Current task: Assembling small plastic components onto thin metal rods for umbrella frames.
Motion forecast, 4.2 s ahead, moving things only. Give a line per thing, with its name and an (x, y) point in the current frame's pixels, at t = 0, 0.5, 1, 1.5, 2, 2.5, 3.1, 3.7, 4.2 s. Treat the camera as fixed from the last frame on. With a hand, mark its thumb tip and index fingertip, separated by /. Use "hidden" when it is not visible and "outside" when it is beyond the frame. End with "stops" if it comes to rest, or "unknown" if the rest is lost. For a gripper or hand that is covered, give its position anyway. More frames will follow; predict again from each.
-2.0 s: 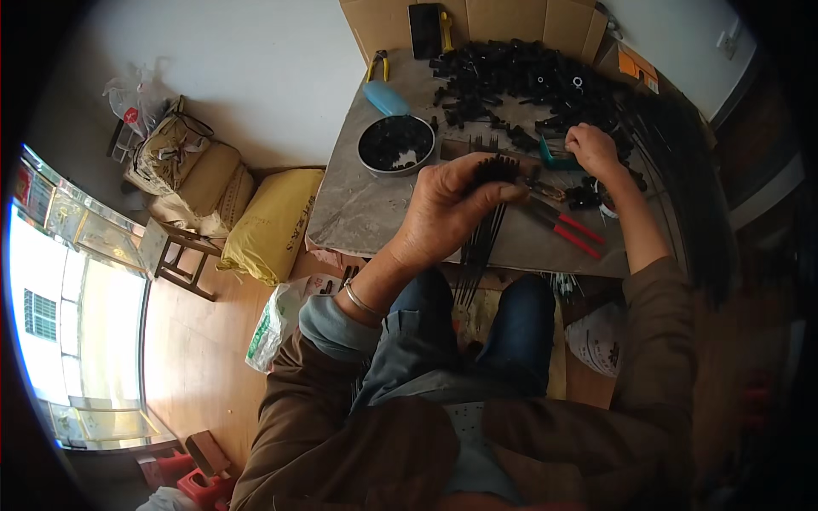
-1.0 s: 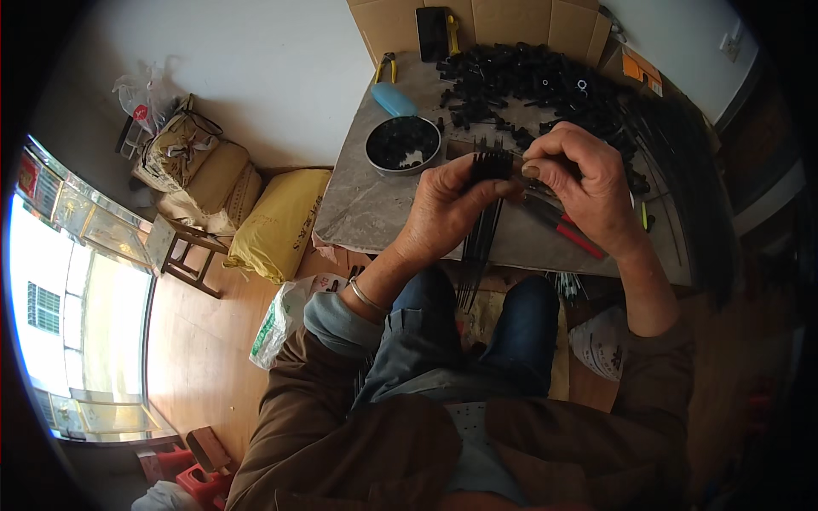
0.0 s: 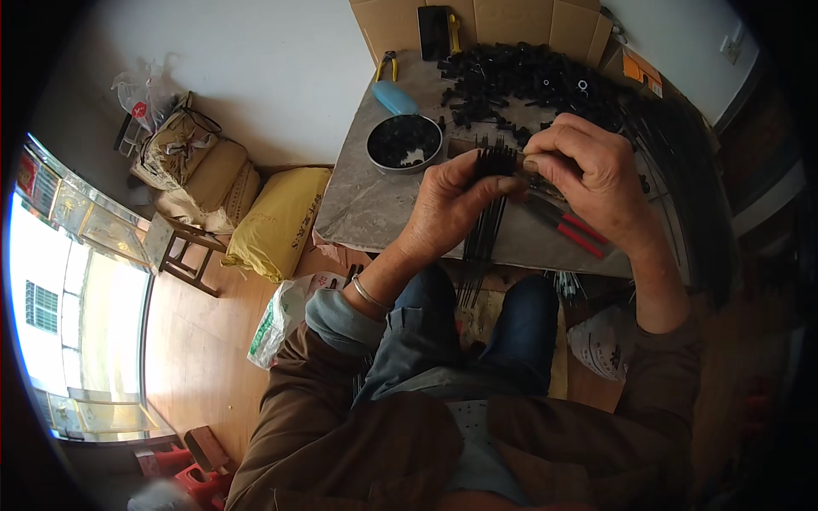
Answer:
left hand: (508, 186)/(518, 166) (515, 190)/(524, 177) (515, 199)/(521, 182) (512, 214)/(507, 188) (504, 223)/(489, 196) (499, 223)/(508, 190) (504, 222)/(512, 195) (505, 224)/(506, 198) (493, 263)/(506, 214)
right hand: (536, 160)/(538, 150) (533, 163)/(537, 154) (524, 181)/(538, 161) (510, 183)/(532, 166) (507, 188)/(525, 175) (504, 184)/(504, 166) (503, 179)/(505, 167) (498, 182)/(501, 159) (459, 135)/(485, 129)

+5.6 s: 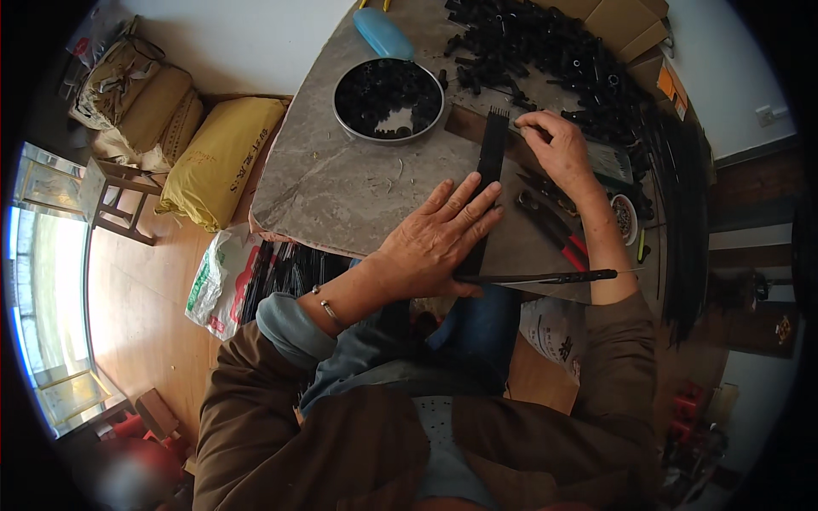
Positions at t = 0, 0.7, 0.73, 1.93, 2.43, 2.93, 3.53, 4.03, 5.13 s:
bundle of black umbrella ribs: (479, 224) (479, 226) (479, 226) (478, 233) (474, 250) stops
left hand: (476, 291)/(501, 209) (474, 291)/(500, 210) (474, 291)/(501, 210) (473, 290)/(498, 210) (465, 304)/(494, 228) (455, 305)/(500, 226) (454, 310)/(501, 226) (456, 309)/(500, 228) (463, 307)/(498, 228)
right hand: (528, 128)/(522, 121) (523, 121)/(519, 115) (523, 122)/(520, 116) (530, 101)/(529, 92) (607, 158)/(610, 155) (540, 134)/(533, 127) (538, 135)/(531, 127) (528, 131)/(524, 127) (542, 139)/(537, 121)

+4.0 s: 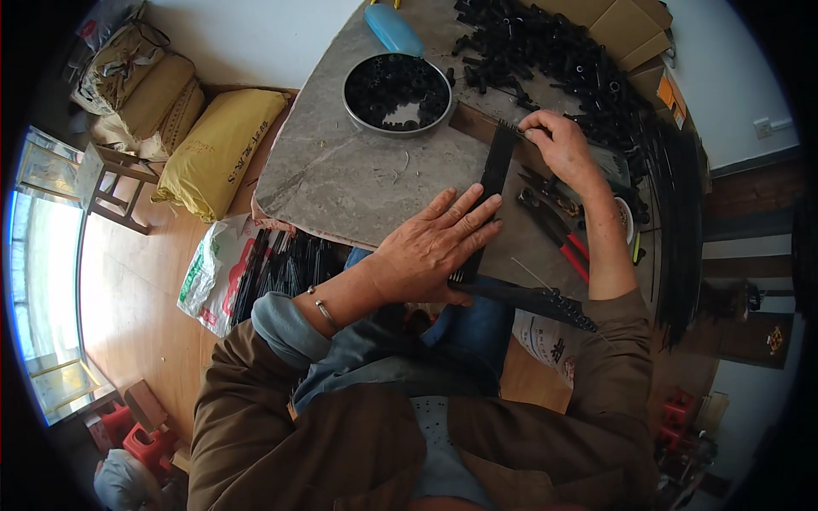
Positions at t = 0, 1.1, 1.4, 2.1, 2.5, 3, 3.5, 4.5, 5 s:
bundle of black umbrella ribs: (476, 248) (473, 248) (475, 250) (429, 207) (424, 304) (421, 378) (575, 272) (499, 355) (471, 386)
thin silver wire: (515, 128) (519, 133) hidden hidden hidden hidden hidden hidden (505, 315)
left hand: (455, 303)/(502, 223) (462, 301)/(499, 223) (463, 300)/(504, 223) (655, 87)/outside (399, 364)/(382, 347) (441, 389)/(426, 399) (570, 301)/(557, 306) (539, 347)/(536, 345) (518, 330)/(519, 331)
right hand: (530, 132)/(526, 128) (544, 140)/(539, 123) (537, 133)/(533, 116) (453, 343)/(422, 319) (461, 349)/(455, 350) (460, 382)/(444, 357) (450, 321)/(442, 292) (588, 292)/(566, 260) (617, 344)/(602, 315)

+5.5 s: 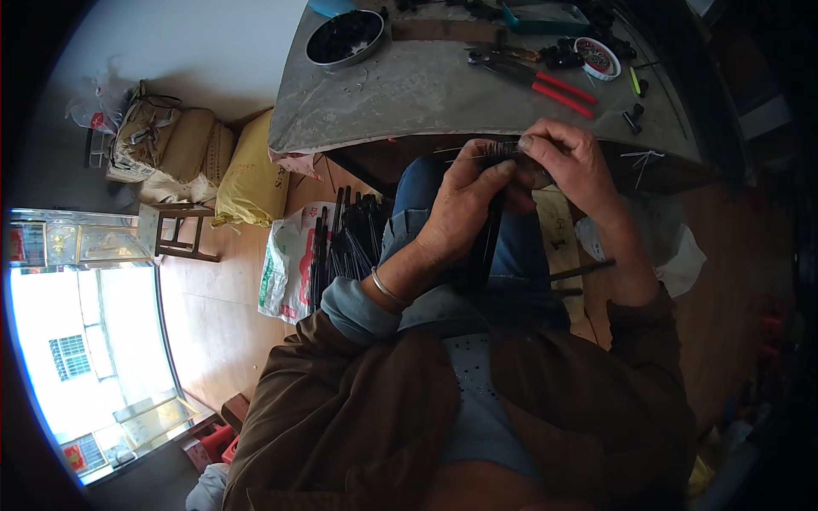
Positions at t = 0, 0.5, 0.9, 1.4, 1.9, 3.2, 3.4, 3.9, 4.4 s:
bundle of black umbrella ribs: (488, 236) (490, 229) (496, 225) (500, 211) (499, 207) (450, 247) (443, 252) (449, 251) (456, 253)
thin silver wire: (492, 147) hidden hidden hidden hidden (459, 148) (450, 152) (459, 147) (467, 152)
long black plastic umbrella runner: hidden hidden hidden hidden hidden (399, 146) (382, 145) (403, 114) (406, 124)
left hand: (509, 163)/(514, 158) (499, 157)/(508, 143) (505, 163)/(515, 152) outside outside (419, 152)/(429, 151) (407, 149)/(429, 150) (422, 110)/(440, 107) (428, 127)/(442, 116)
right hand: (523, 142)/(522, 146) (537, 142)/(532, 145) (517, 194)/(507, 188) (495, 170)/(474, 159) (502, 162)/(485, 156) (444, 170)/(434, 181) (437, 174)/(429, 183) (441, 181)/(433, 189) (455, 175)/(446, 181)

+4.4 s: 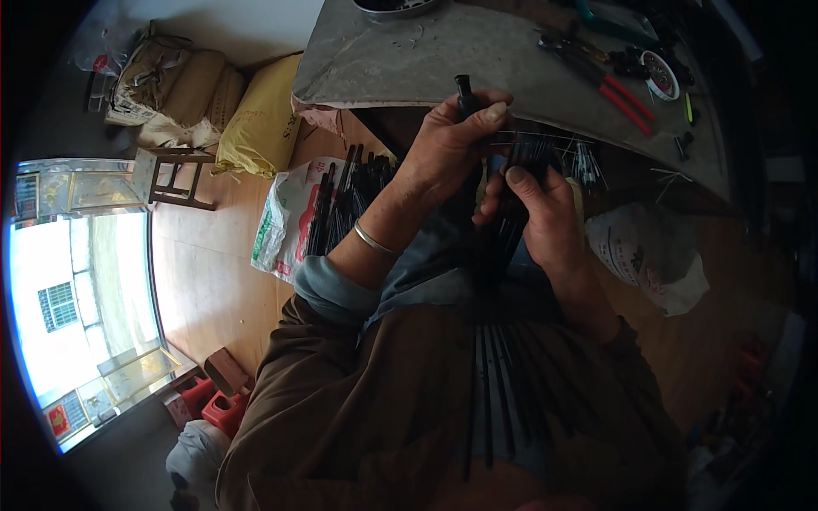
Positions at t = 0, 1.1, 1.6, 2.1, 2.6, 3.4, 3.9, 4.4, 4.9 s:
thin silver wire: (530, 143) (525, 134) (527, 136) (531, 142) (536, 143) (535, 138) (527, 138) (508, 134) (518, 137)
long black plastic umbrella runner: (465, 97) (461, 94) (457, 96) (447, 97) (447, 135) (447, 129) (441, 135) (441, 139) (446, 148)
left hand: (491, 106)/(504, 97) (501, 107)/(498, 105) (502, 115)/(502, 108) (491, 109)/(493, 104) (489, 150)/(485, 139) (485, 148)/(489, 135) (479, 149)/(481, 137) (470, 151)/(478, 139) (483, 158)/(489, 149)
right hand: (515, 166)/(500, 169) (507, 163)/(494, 164) (500, 167)/(491, 171) (497, 168)/(488, 162) (499, 167)/(488, 159) (488, 178)/(478, 171) (479, 175)/(472, 172) (484, 187)/(475, 197) (481, 178)/(486, 149)

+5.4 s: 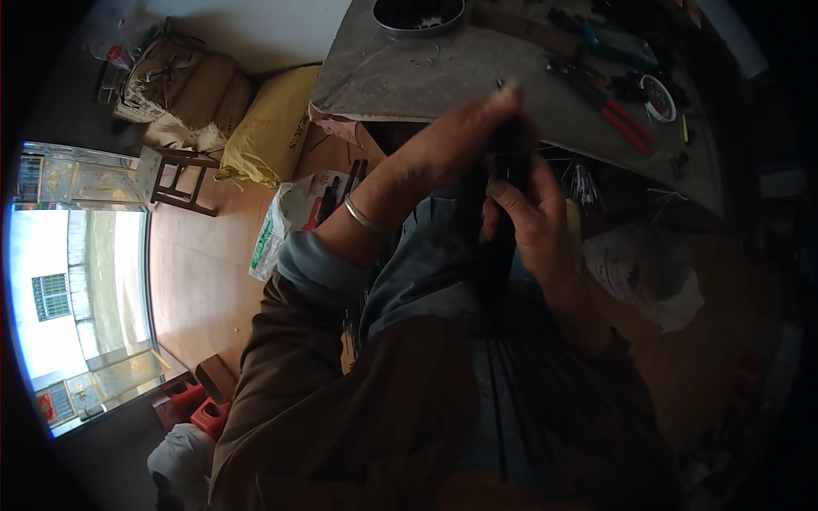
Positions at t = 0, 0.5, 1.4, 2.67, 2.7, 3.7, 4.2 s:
long black plastic umbrella runner: (506, 102) (512, 109) (503, 108) (509, 115) (512, 116) (498, 114) (497, 120)
left hand: (511, 87)/(530, 138) (510, 105)/(529, 104) (526, 114)/(527, 102) (521, 120)/(523, 112) (522, 120)/(522, 112) (498, 107)/(516, 109) (505, 166)/(501, 144)

